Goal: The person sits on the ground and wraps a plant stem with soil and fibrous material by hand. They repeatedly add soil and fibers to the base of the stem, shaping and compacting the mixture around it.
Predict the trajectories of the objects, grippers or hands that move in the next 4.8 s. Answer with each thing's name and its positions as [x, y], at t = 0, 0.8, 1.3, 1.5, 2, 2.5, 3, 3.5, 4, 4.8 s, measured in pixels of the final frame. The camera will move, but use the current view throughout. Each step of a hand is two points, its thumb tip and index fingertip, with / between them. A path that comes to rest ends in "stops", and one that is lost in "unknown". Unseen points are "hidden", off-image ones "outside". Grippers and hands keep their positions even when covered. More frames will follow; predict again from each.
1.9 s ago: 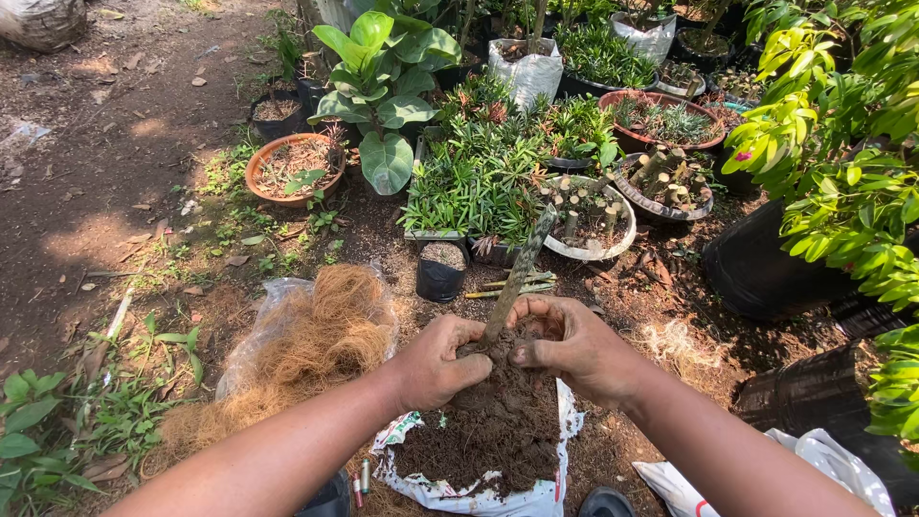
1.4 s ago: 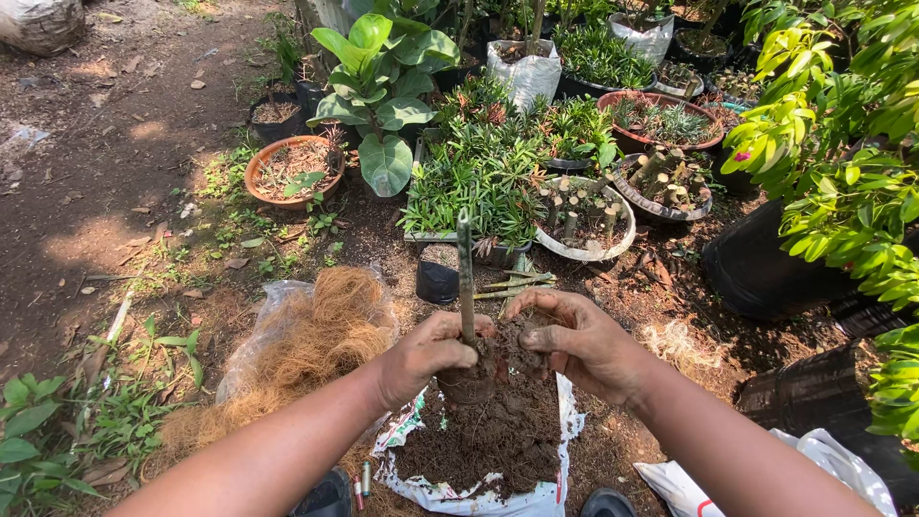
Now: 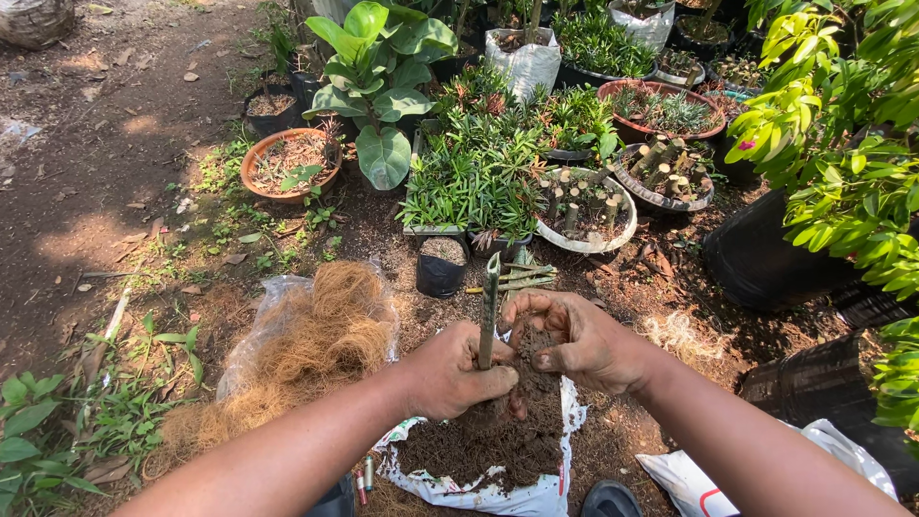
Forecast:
plant stem cutting with soil ball: [485, 349] [478, 353] [413, 323] [426, 314] [476, 298] [486, 295] [471, 294] [463, 308] [487, 312] [508, 306]
clump of moist soil: [533, 342] [550, 353] [553, 354] [525, 371] hidden hidden hidden hidden hidden hidden
left hand: [516, 381]/[521, 391] [504, 394]/[499, 416] [453, 347]/[473, 343] [468, 325]/[469, 342] [494, 390]/[484, 298] [499, 370]/[497, 323] [505, 345]/[506, 340] [494, 350]/[496, 360] [491, 338]/[509, 321] [520, 394]/[512, 332]
right hand: [537, 367]/[507, 325] [568, 365]/[517, 340] [550, 350]/[544, 329] [540, 352]/[532, 332] [522, 340]/[512, 318] [510, 347]/[506, 315] [506, 339]/[503, 295] [510, 328]/[490, 296] [502, 346]/[490, 298] [505, 367]/[511, 309]

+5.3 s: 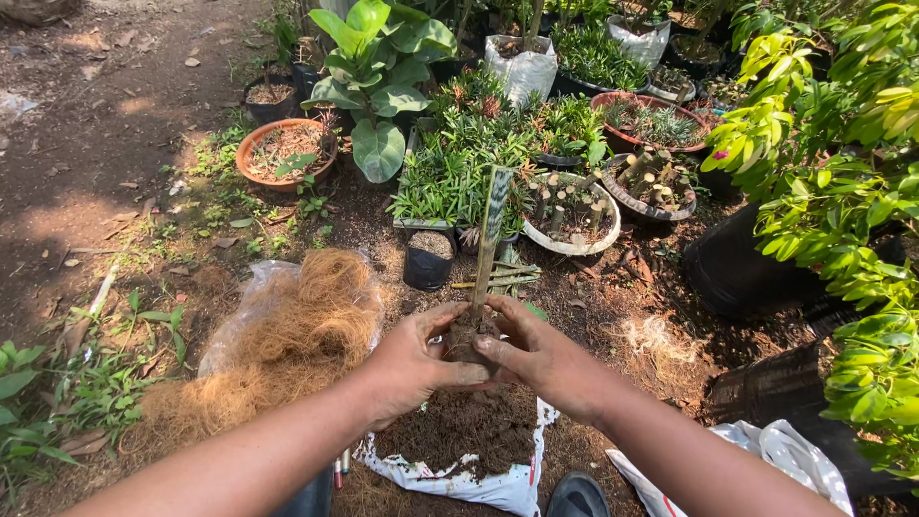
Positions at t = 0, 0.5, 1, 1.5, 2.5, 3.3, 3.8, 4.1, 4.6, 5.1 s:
plant stem cutting with soil ball: [481, 290] [488, 272] [501, 285] [500, 270] [486, 268] [531, 272] [521, 284] [469, 289] [457, 299] [472, 262]
left hand: [483, 376]/[473, 306] [487, 359]/[489, 297] [495, 367]/[496, 295] [497, 348]/[472, 262] [487, 302]/[501, 275] [516, 295]/[526, 286] [500, 311]/[513, 293] [482, 319]/[501, 297] [477, 325]/[489, 296] [484, 279]/[491, 280]
right hand: [478, 338]/[476, 299] [491, 318]/[491, 279] [504, 312]/[481, 284] [511, 308]/[496, 281] [502, 308]/[499, 281] [547, 287]/[516, 280] [535, 290]/[506, 291] [498, 303]/[472, 295] [488, 315]/[463, 302] [492, 306]/[479, 274]

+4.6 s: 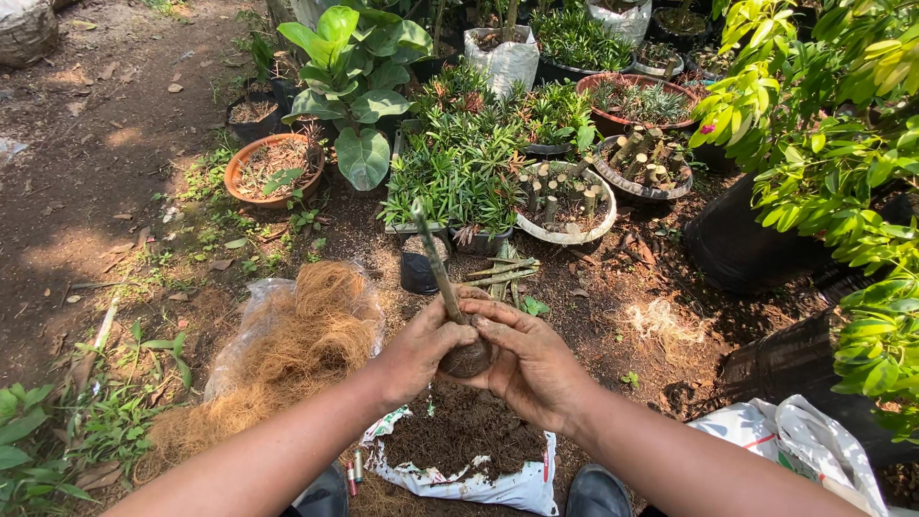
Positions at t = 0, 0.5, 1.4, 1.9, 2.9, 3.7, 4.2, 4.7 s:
plant stem cutting with soil ball: [451, 304] [463, 265] [503, 306] [501, 305] [506, 311] [506, 310] [502, 309] [511, 308]
left hand: [473, 329]/[484, 298] [477, 282]/[484, 281] [498, 343]/[487, 324] [490, 336]/[489, 324] [496, 347]/[500, 331] [499, 373]/[491, 332] [501, 353]/[500, 325] [508, 370]/[502, 326]
right hand: [483, 318]/[457, 307] [486, 308]/[472, 276] [520, 306]/[514, 275] [515, 307]/[508, 285] [511, 306]/[507, 295] [500, 311]/[501, 302] [517, 292]/[516, 285] [524, 290]/[522, 285]

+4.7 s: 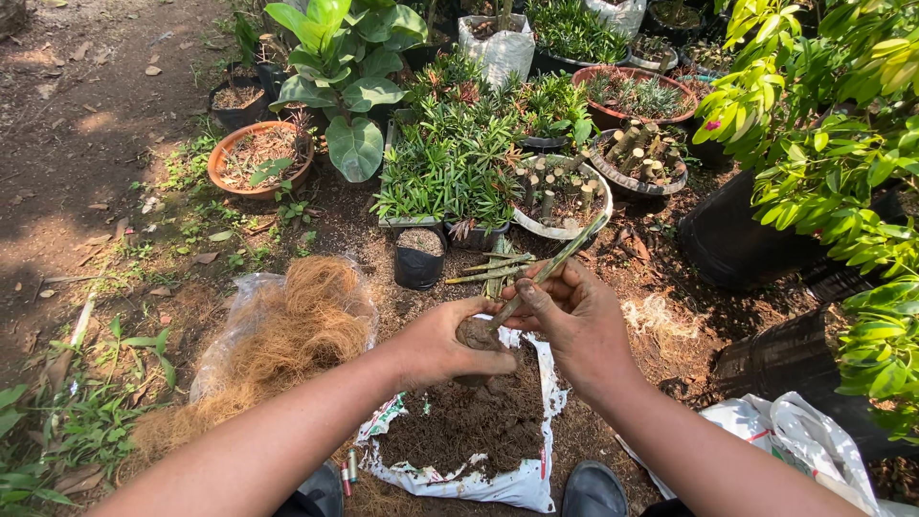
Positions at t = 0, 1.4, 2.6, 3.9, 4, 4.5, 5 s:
plant stem cutting with soil ball: [513, 304] [521, 314] [523, 313] [525, 312] [527, 312] [524, 321] [519, 324]
left hand: [510, 368]/[502, 322] [496, 390]/[497, 346] [506, 409]/[518, 368] [522, 376]/[513, 366] [519, 376]/[506, 359] [513, 387]/[514, 356] [511, 383]/[508, 375]
right hand: [526, 286]/[524, 281] [540, 291]/[527, 289] [533, 296]/[519, 288] [533, 282]/[520, 283] [535, 282]/[522, 287] [535, 296]/[517, 301] [528, 298]/[509, 300]

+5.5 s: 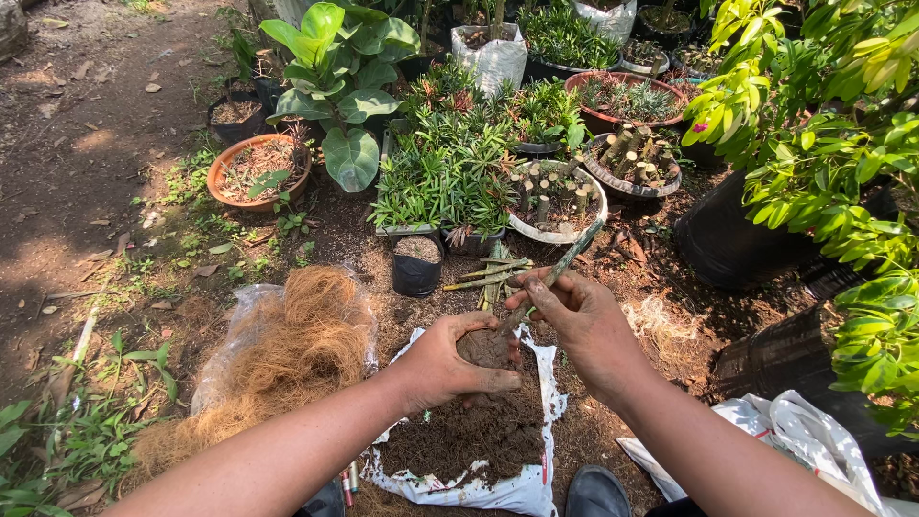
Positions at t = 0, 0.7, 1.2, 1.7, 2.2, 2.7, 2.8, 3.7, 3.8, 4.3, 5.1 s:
plant stem cutting with soil ball: [523, 313] [512, 326] [500, 331] [511, 321] [493, 294] [489, 304] [487, 298] [464, 307] [470, 290] [452, 294] [438, 337]
left hand: [512, 381]/[507, 335] [500, 353]/[510, 345] [506, 362]/[513, 353] [490, 332]/[510, 320] [469, 303]/[495, 302] [463, 305]/[490, 306] [471, 310]/[501, 307] [502, 357]/[499, 334] [502, 363]/[503, 328] [483, 364]/[479, 321] [431, 418]/[421, 359]
right hand: [532, 288]/[519, 287] [522, 298]/[503, 296] [499, 320]/[475, 304] [525, 283]/[484, 271] [499, 302]/[469, 306] [497, 302]/[466, 293] [493, 306]/[465, 308] [490, 303]/[462, 318] [499, 306]/[466, 324] [488, 306]/[456, 320] [496, 377]/[486, 372]

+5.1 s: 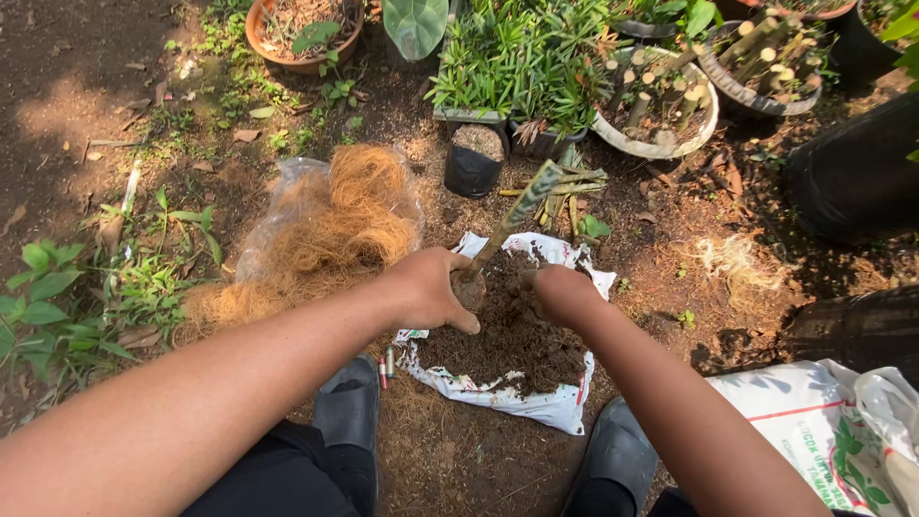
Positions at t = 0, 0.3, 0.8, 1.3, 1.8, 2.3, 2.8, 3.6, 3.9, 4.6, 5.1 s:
plant stem cutting with soil ball: [490, 248] [505, 250] [503, 223] [491, 152] [554, 194] [562, 203] [584, 225] [544, 190] [556, 200] [544, 199] [546, 183]
clump of moist soil: hidden hidden [507, 282] [560, 233] [556, 243] [565, 255] [577, 286] [569, 244] [595, 236] [641, 219] [608, 232]
left hand: [472, 334]/[466, 268] [475, 328]/[473, 267] [482, 304]/[473, 249] [505, 247]/[466, 179] [517, 211]/[553, 224] [558, 263]/[561, 222] [563, 297]/[564, 243] [519, 222]/[535, 221] [529, 233]/[535, 232] [530, 244]/[538, 226] [498, 208]/[528, 207]
right hand: [539, 297]/[527, 290] [519, 309]/[504, 301] [512, 273]/[504, 279] [584, 228]/[575, 215] [580, 250]/[570, 219] [575, 270]/[578, 241] [590, 297]/[576, 264] [594, 246]/[582, 215] [618, 212]/[596, 206] [674, 188]/[656, 189] [626, 222]/[608, 193]

